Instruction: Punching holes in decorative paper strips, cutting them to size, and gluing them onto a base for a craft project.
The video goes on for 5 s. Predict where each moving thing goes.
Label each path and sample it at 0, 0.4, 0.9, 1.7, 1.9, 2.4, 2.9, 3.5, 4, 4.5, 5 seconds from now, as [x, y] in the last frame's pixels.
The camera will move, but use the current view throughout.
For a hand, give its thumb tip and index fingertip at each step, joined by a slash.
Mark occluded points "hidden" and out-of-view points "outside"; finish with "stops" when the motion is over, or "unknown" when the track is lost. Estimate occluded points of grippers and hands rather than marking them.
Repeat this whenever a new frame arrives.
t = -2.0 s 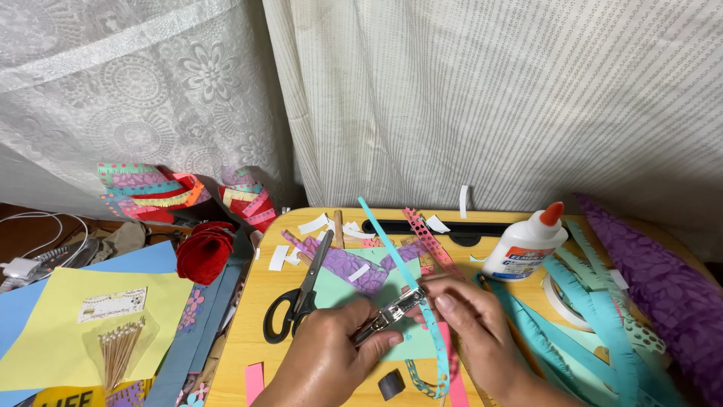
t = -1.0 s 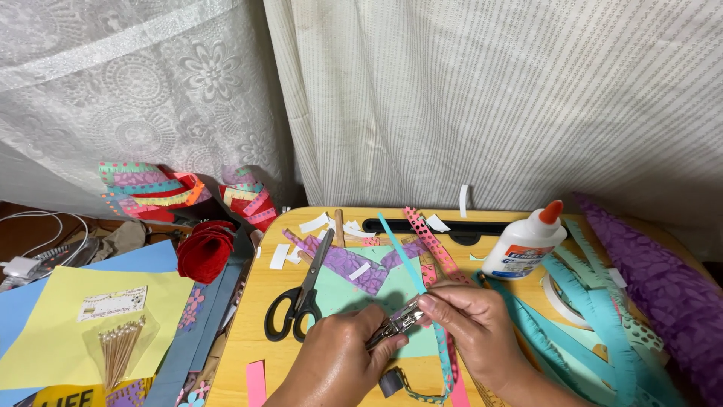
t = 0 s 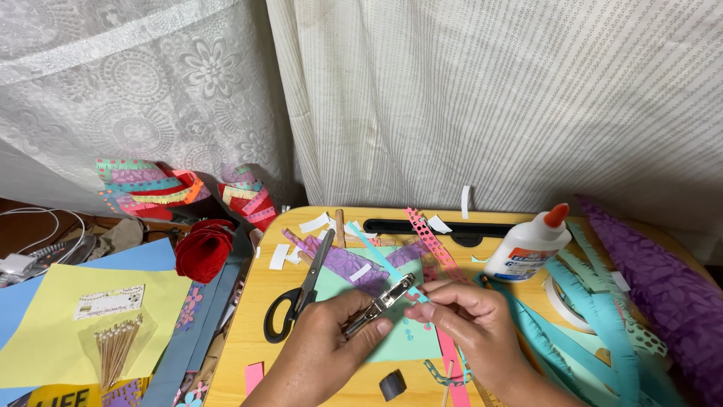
metal hole punch: [381, 305] [383, 310] [384, 310] [386, 311] [386, 310] [388, 313] [389, 325] [392, 326] [388, 304] [360, 289] [350, 274]
teal hole-punched paper strip: [420, 298] [428, 299] [429, 299] [429, 299] [429, 299] [428, 301] [442, 331] [445, 332] [432, 322] [434, 308] [434, 306]
left hand: [387, 322]/[378, 327] [392, 329]/[376, 341] [392, 330]/[373, 346] [398, 330]/[375, 346] [399, 330]/[372, 346] [399, 331]/[372, 342] [404, 340]/[375, 345] [406, 342]/[372, 346] [383, 327]/[370, 310] [339, 320]/[352, 279] [348, 297]/[343, 257]
right hand: [417, 308]/[409, 310] [430, 311]/[433, 316] [431, 309]/[434, 316] [431, 311]/[433, 318] [430, 312]/[432, 317] [424, 311]/[428, 326] [424, 299]/[407, 305] [426, 297]/[413, 322] [422, 303]/[413, 316] [432, 295]/[419, 298] [433, 294]/[422, 292]

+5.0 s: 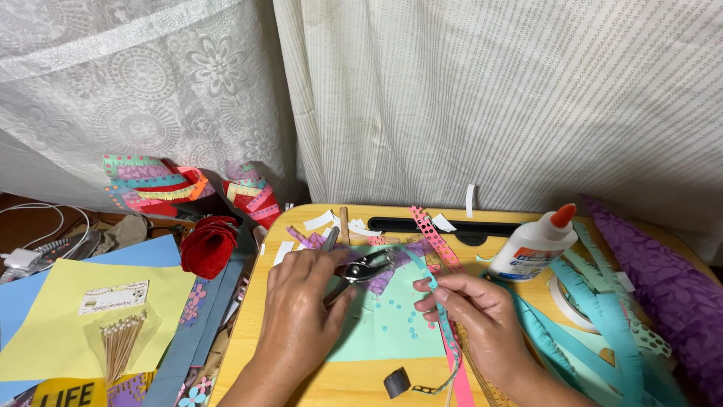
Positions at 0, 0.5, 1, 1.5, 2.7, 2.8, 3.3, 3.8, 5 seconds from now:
metal hole punch: [356, 272] [369, 270] stops
teal hole-punched paper strip: [439, 305] [440, 306] [441, 313] [424, 316] [411, 307] [406, 299] [416, 273] [422, 297] [448, 297]
black-handled scissors: [330, 241] [330, 241] [330, 241] [330, 241] [330, 241] [330, 241] [330, 241] [330, 241] [318, 272]
left hand: [353, 295]/[349, 255] [355, 297]/[355, 260] [383, 290]/[367, 259] [397, 307]/[406, 303] [365, 297]/[376, 307] [357, 288]/[362, 299] [363, 280]/[371, 289] [401, 304]/[408, 309] [296, 309]/[299, 287]
right hand: [439, 294]/[428, 292] [437, 293]/[428, 275] [432, 296]/[433, 274] [424, 307]/[420, 292] [432, 323]/[419, 310] [439, 312]/[423, 303] [454, 291]/[452, 271] [428, 310]/[417, 305] [466, 287]/[450, 280]

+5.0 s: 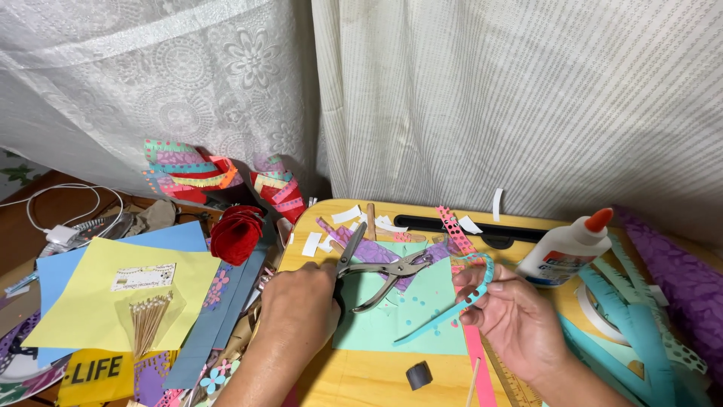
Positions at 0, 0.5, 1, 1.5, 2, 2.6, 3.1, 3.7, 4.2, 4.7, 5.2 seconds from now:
teal hole-punched paper strip: [472, 296] [467, 288] [468, 280] [481, 271] [479, 273] [486, 271] [483, 272] [482, 273] [480, 275] [477, 280] [470, 285]
black-handled scissors: [342, 265] [328, 257] [405, 252] [442, 280] [445, 278] [443, 281] [439, 280] [440, 276] [442, 277] [446, 280] [450, 280]
left hand: [320, 299]/[324, 278] [294, 291]/[313, 268] [375, 303]/[381, 246] [378, 327]/[409, 272] [380, 326]/[413, 273] [379, 330]/[416, 278] [381, 330]/[412, 275] [385, 325]/[415, 273] [384, 327]/[415, 272] [386, 326]/[418, 272] [397, 322]/[421, 276]
right hand: [491, 288]/[476, 280] [477, 289]/[464, 286] [471, 290]/[476, 298] [482, 282]/[470, 277] [482, 287]/[471, 285] [481, 289]/[467, 279] [478, 291]/[465, 284] [480, 291]/[466, 285] [475, 292]/[466, 286] [474, 289]/[462, 289] [479, 293]/[469, 290]

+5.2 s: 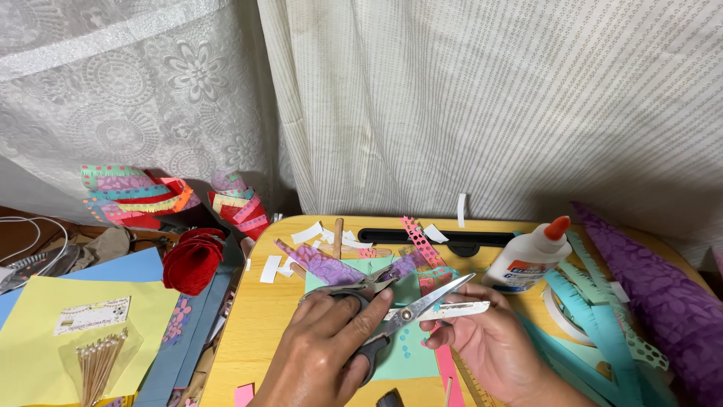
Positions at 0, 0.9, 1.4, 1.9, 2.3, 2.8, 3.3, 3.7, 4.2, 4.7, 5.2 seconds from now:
teal hole-punched paper strip: [443, 296] [451, 289] [445, 289] [443, 282] [450, 278] [453, 277] [453, 273] [453, 274] [452, 274] [451, 278] [453, 280]
black-handled scissors: [404, 314] [402, 308] [400, 308] [397, 306] [396, 301] [396, 299] [400, 303] [397, 303] [389, 297] [398, 303] [399, 303]
left hand: [368, 345]/[389, 294] [363, 343]/[383, 289] [357, 339]/[381, 286] [358, 344]/[379, 284] [354, 339]/[376, 282] [357, 319]/[377, 280] [359, 341]/[380, 283] [355, 342]/[378, 283] [350, 342]/[373, 277] [356, 345]/[380, 285] [357, 344]/[381, 284]
right hand: [452, 304]/[442, 301] [459, 303]/[450, 298] [471, 278]/[439, 292] [459, 286]/[446, 288] [459, 289]/[442, 293] [458, 289]/[440, 295] [456, 286]/[452, 284] [454, 294]/[446, 288] [448, 294]/[437, 294] [446, 294]/[432, 292] [442, 302]/[428, 297]

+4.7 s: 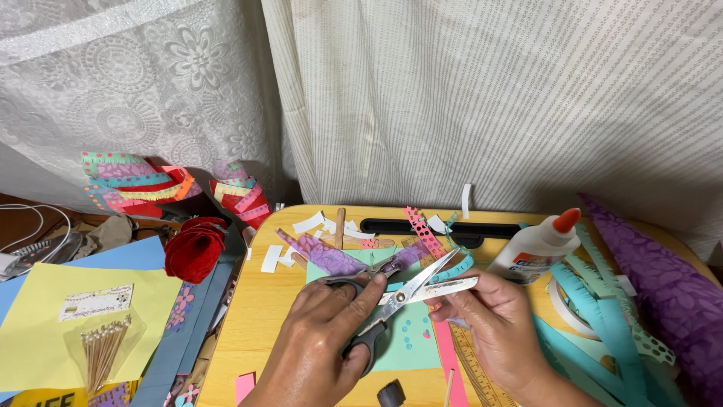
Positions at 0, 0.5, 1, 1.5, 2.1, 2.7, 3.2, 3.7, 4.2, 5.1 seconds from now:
teal hole-punched paper strip: [454, 271] [456, 273] [460, 273] [461, 273] [461, 271] [460, 280] [461, 278] [440, 281] [412, 300] [452, 264]
black-handled scissors: [400, 296] [401, 296] [401, 295] [401, 295] [402, 296] [400, 298] [402, 299] [384, 282] [380, 286] [412, 300]
left hand: [357, 338]/[382, 278] [358, 337]/[383, 277] [361, 335]/[383, 276] [357, 336]/[384, 276] [358, 338]/[383, 277] [357, 349]/[382, 273] [358, 340]/[383, 278] [351, 341]/[370, 268] [395, 324]/[387, 278] [367, 340]/[390, 279]
right hand: [449, 287]/[434, 286] [444, 295]/[430, 291] [443, 296]/[430, 290] [444, 295]/[430, 289] [445, 292]/[431, 291] [444, 297]/[430, 292] [440, 300]/[427, 298] [435, 297]/[426, 302] [411, 318]/[403, 330] [459, 285]/[456, 280]

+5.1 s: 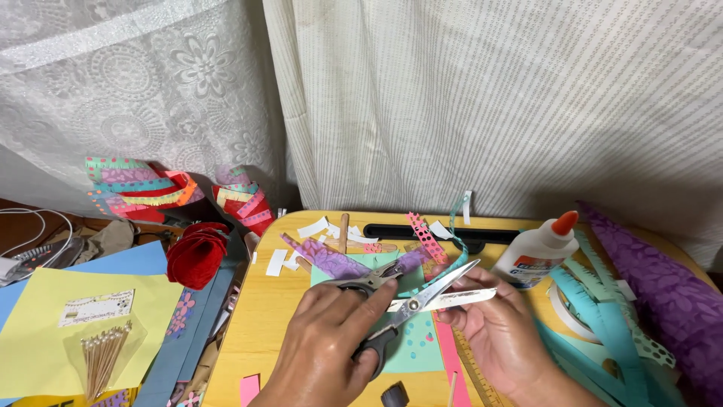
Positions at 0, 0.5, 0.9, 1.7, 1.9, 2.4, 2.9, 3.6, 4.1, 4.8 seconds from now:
teal hole-punched paper strip: [452, 268] [449, 269] [447, 270] [448, 272] [447, 271] [436, 274] [410, 281] [413, 283] [428, 275] [439, 288]
black-handled scissors: [412, 304] [402, 295] [402, 297] [401, 296] [401, 296] [400, 296] [404, 296] stops
left hand: [367, 343]/[391, 282] [358, 337]/[384, 275] [360, 340]/[386, 276] [356, 337]/[385, 279] [355, 335]/[385, 279] [357, 342]/[381, 273] [360, 332]/[383, 273] [362, 337]/[387, 277] [362, 339]/[387, 276] [359, 330]/[386, 278]
right hand: [459, 289]/[455, 284] [458, 285]/[449, 279] [454, 288]/[443, 280] [452, 288]/[440, 278] [450, 289]/[440, 276] [451, 290]/[440, 281] [446, 293]/[435, 283] [451, 288]/[445, 283] [454, 288]/[451, 282] [454, 289]/[449, 292]

